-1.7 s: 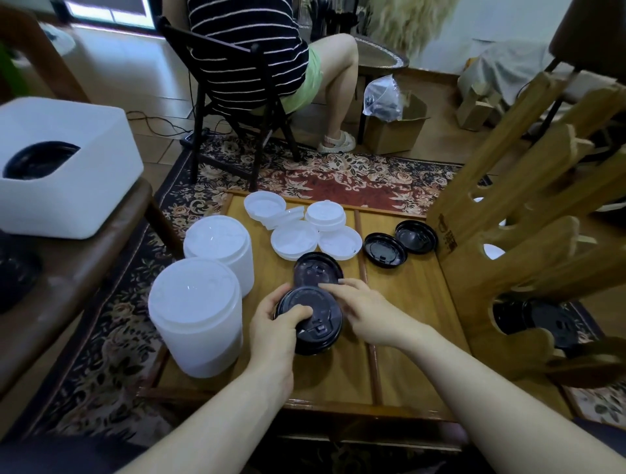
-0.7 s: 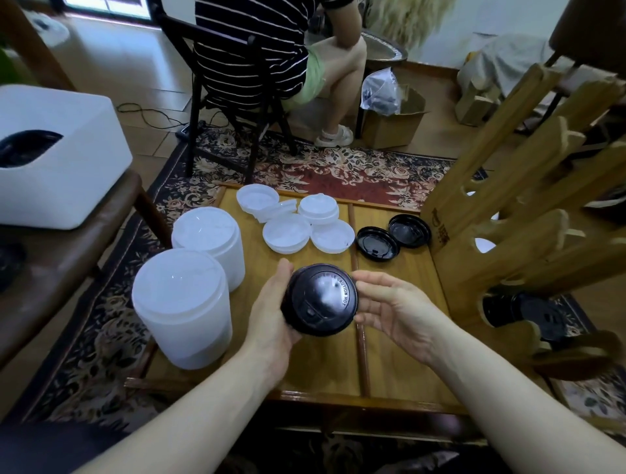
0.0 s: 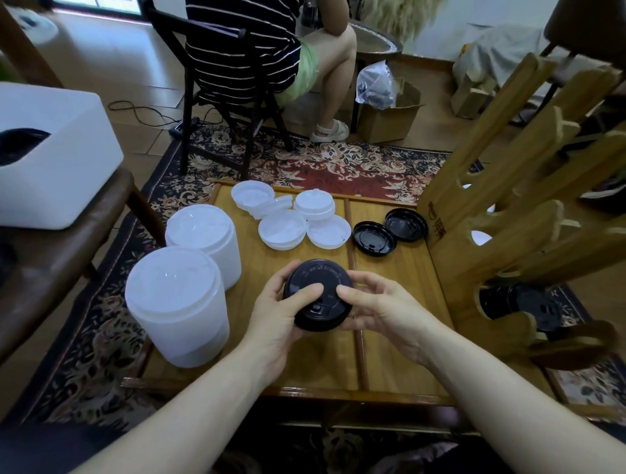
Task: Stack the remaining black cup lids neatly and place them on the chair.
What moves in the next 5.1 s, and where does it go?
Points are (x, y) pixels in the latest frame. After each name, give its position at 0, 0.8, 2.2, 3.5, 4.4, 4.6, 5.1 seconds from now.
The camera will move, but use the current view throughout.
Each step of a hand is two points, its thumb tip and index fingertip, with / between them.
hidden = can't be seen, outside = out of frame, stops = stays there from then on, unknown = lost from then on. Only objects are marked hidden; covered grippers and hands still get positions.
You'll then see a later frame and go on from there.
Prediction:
stack of black cup lids: (317, 301) (327, 312) (317, 302) (328, 297) (314, 290) stops
black cup lid: (318, 291) (327, 305) hidden hidden hidden hidden hidden
black cup lid: (374, 238) (374, 238) (331, 277) (329, 288) (315, 281) stops
black cup lid: (405, 225) (405, 225) (405, 225) (405, 225) (404, 232) (398, 243) (407, 250)
left hand: (324, 288)/(306, 261) (326, 286)/(325, 268) (300, 270)/(306, 257) (329, 288)/(320, 256) (313, 283)/(301, 249) (318, 283)/(305, 251) (316, 285)/(306, 252)
right hand: (335, 290)/(333, 278) (342, 288)/(329, 279) (358, 281)/(345, 274) (349, 287)/(345, 266) (379, 262)/(390, 249) (383, 263)/(396, 254) (400, 244)/(395, 255)

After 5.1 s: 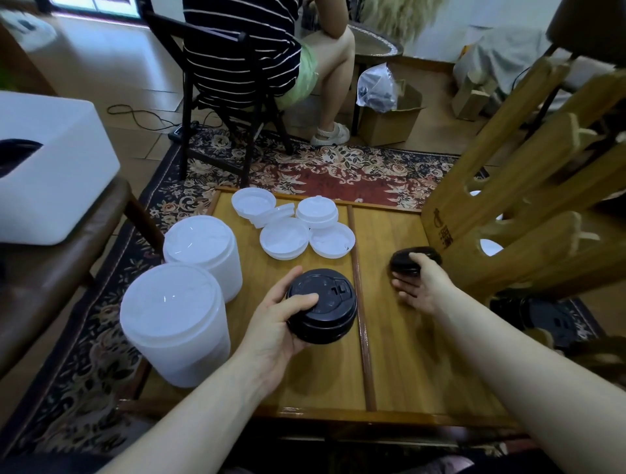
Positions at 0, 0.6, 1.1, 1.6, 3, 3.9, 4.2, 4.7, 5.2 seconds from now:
stack of black cup lids: (321, 308) (310, 298) (307, 302) (327, 300) (195, 267) outside outside outside outside
black cup lid: (322, 299) (309, 290) hidden hidden hidden hidden hidden hidden hidden
black cup lid: (414, 260) (369, 261) (343, 282) (328, 289) (57, 288) outside outside outside outside
black cup lid: (16, 154) (16, 154) (16, 154) (16, 154) (16, 154) (16, 154) (16, 154) (15, 170) outside
left hand: (321, 301)/(310, 265) (312, 290)/(290, 258) (309, 281)/(295, 256) (324, 285)/(310, 259) (56, 339)/(63, 207) outside outside outside outside
right hand: (406, 254)/(401, 264) (377, 275)/(392, 235) (366, 278)/(361, 260) (351, 283)/(352, 273) (200, 268)/(204, 220) outside outside (17, 133)/(27, 136) outside

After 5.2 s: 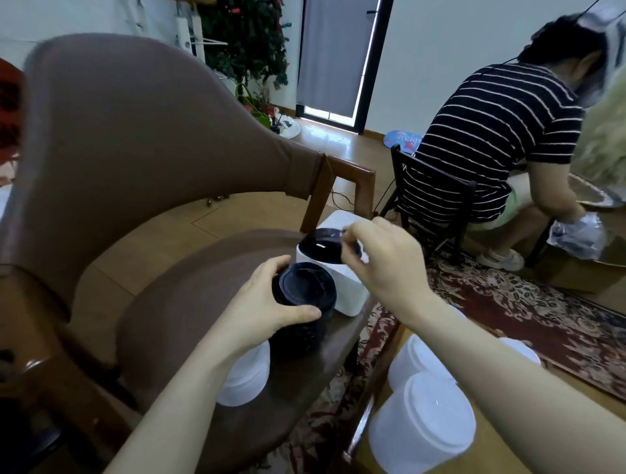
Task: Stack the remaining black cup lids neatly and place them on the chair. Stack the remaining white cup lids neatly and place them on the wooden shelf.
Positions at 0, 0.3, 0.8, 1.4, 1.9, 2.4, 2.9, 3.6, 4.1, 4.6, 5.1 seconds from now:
stack of black cup lids: (304, 295) (298, 299) (296, 306) (289, 298) (282, 292) (282, 292) hidden hidden hidden hidden hidden
black cup lid: (328, 245) (303, 279) (299, 286) (317, 289) (317, 289) (317, 289) hidden hidden hidden hidden hidden
white cup lid: (535, 398) (535, 398) (535, 398) (535, 398) (535, 398) (535, 398) (563, 410) (550, 423) (519, 448) (493, 441) outside
white cup lid: (479, 346) (479, 346) (479, 346) (479, 346) (479, 346) (479, 346) (479, 346) (479, 346) (479, 346) (458, 355) (523, 456)
left hand: (320, 311)/(293, 253) (314, 314)/(285, 242) (299, 323)/(296, 261) (366, 329)/(359, 256) outside/(572, 451) outside/(547, 429) (572, 455)/(520, 398) (557, 428)/(546, 410) (519, 449)/(510, 434) (487, 436)/(487, 425) outside/(535, 471)
right hand: (348, 237)/(354, 243) (318, 296)/(318, 293) (313, 319)/(307, 296) (408, 359)/(394, 321) outside/(577, 452) (538, 430)/(527, 397) (589, 430)/(584, 428) (591, 438)/(578, 429) (501, 366)/(508, 323) (457, 366)/(452, 340) (522, 459)/(511, 436)

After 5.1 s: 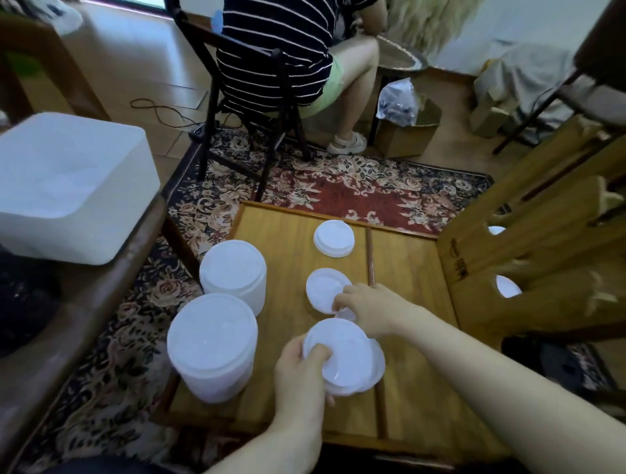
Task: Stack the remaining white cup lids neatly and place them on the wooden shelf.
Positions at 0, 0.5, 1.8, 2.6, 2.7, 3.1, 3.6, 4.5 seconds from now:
white cup lid: (337, 354) (317, 318) (339, 363) (342, 359) (344, 357) (346, 355) hidden hidden
white cup lid: (328, 289) (328, 289) (418, 398) (394, 412) (394, 392) (393, 398) (389, 412) (348, 362)
white cup lid: hidden hidden (430, 462) (430, 462) (430, 462) (430, 462) (421, 419) (411, 372)
small stack of white cup lids: (334, 237) (333, 236) (370, 364) stops
left hand: (325, 348)/(330, 336) (306, 314)/(304, 303) (335, 348)/(338, 344) (352, 331)/(365, 337) (349, 332)/(365, 336) (347, 327)/(369, 337) (370, 346)/(367, 357) (329, 327)/(330, 322)
right hand: (337, 322)/(332, 306) (329, 241)/(341, 217) (390, 382)/(388, 315) (369, 379)/(353, 314) (370, 385)/(369, 297) (373, 398)/(363, 314) (363, 409)/(356, 311) (381, 361)/(390, 294)

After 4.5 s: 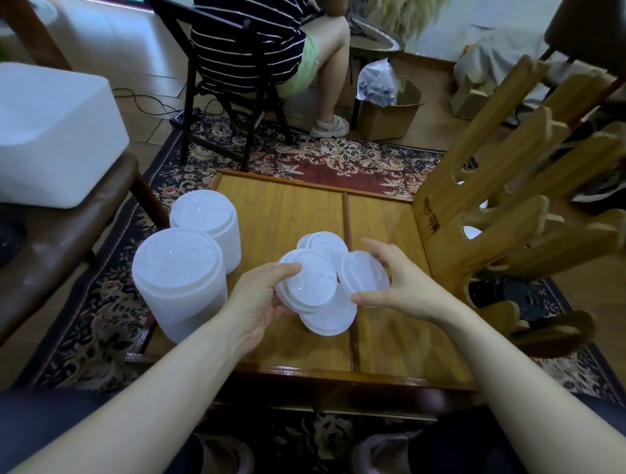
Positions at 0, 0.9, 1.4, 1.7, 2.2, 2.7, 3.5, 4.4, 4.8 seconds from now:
white cup lid: (364, 276) (326, 273) (327, 278) (314, 273) (287, 260) (290, 265) (299, 269) hidden hidden
white cup lid: (329, 313) (329, 313) (329, 313) (329, 313) (329, 313) (324, 301) (354, 246) (333, 294) (333, 284)
left hand: (299, 266)/(302, 267) (302, 264)/(323, 262) (314, 257)/(332, 265) (312, 264)/(307, 250) (286, 253)/(271, 226) (288, 257)/(279, 230) (296, 259)/(286, 237) (330, 283)/(325, 260) (310, 254)/(319, 253)
right hand: (351, 297)/(359, 239) (325, 305)/(321, 240) (319, 310)/(325, 244) (323, 296)/(328, 241) (319, 333)/(317, 267) (336, 312)/(331, 290) (381, 235)/(371, 240) (339, 259)/(334, 260) (325, 302)/(333, 250)

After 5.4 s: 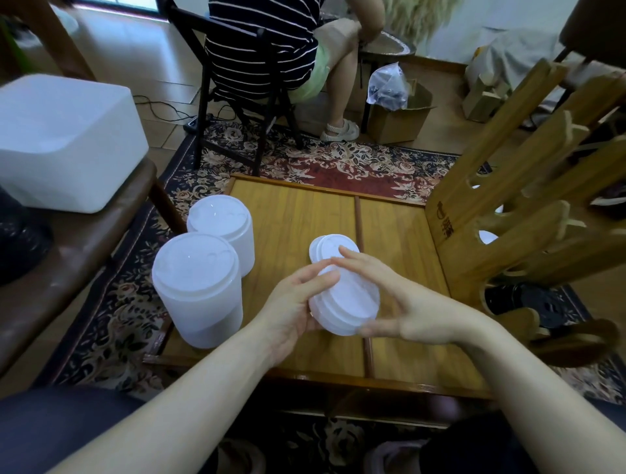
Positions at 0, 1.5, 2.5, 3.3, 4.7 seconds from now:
white cup lid: (348, 294) (308, 270) hidden hidden hidden
white cup lid: hidden (355, 293) (345, 262) (350, 275) (347, 280)
left hand: (344, 270)/(343, 262) (301, 260)/(298, 239) (334, 263)/(323, 250) (321, 253)/(338, 254) (335, 262)/(332, 245)
right hand: (358, 331)/(332, 261) (367, 290)/(369, 289) (347, 301)/(351, 245) (341, 303)/(353, 233) (327, 315)/(348, 251)

